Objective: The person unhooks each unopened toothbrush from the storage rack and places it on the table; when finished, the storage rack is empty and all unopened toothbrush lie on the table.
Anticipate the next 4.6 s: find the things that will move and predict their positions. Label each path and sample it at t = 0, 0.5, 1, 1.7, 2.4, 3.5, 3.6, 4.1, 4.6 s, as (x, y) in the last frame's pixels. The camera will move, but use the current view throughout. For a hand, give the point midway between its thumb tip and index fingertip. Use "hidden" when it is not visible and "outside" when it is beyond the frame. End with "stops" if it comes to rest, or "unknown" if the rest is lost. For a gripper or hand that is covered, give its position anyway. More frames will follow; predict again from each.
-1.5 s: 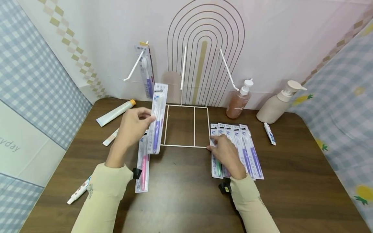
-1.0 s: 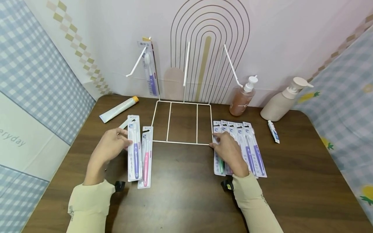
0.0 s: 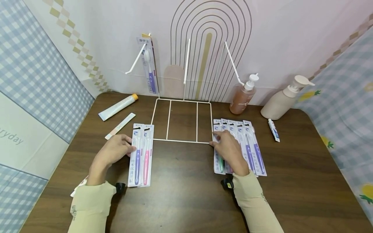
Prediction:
purple toothbrush in white pack: (149, 67) (149, 67) (149, 67) (149, 67) (150, 68) (164, 101) (161, 105) (150, 125) (135, 142)
left hand: (135, 146) (135, 150) (136, 139) (146, 73) (149, 74) (160, 102) (158, 106) (147, 123) (132, 134)

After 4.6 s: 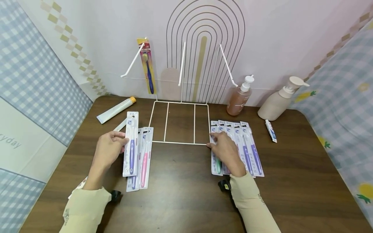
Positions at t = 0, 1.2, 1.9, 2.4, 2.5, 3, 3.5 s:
purple toothbrush in white pack: (131, 144) (127, 161) stops
left hand: (129, 137) (125, 156) (127, 150) (141, 103) (142, 96) (144, 67) (148, 68)

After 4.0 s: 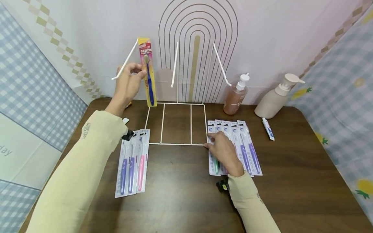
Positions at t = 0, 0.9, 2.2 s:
blue toothbrush in yellow pack: (148, 72) (119, 144) (113, 166)
left hand: (147, 72) (119, 132) (115, 153)

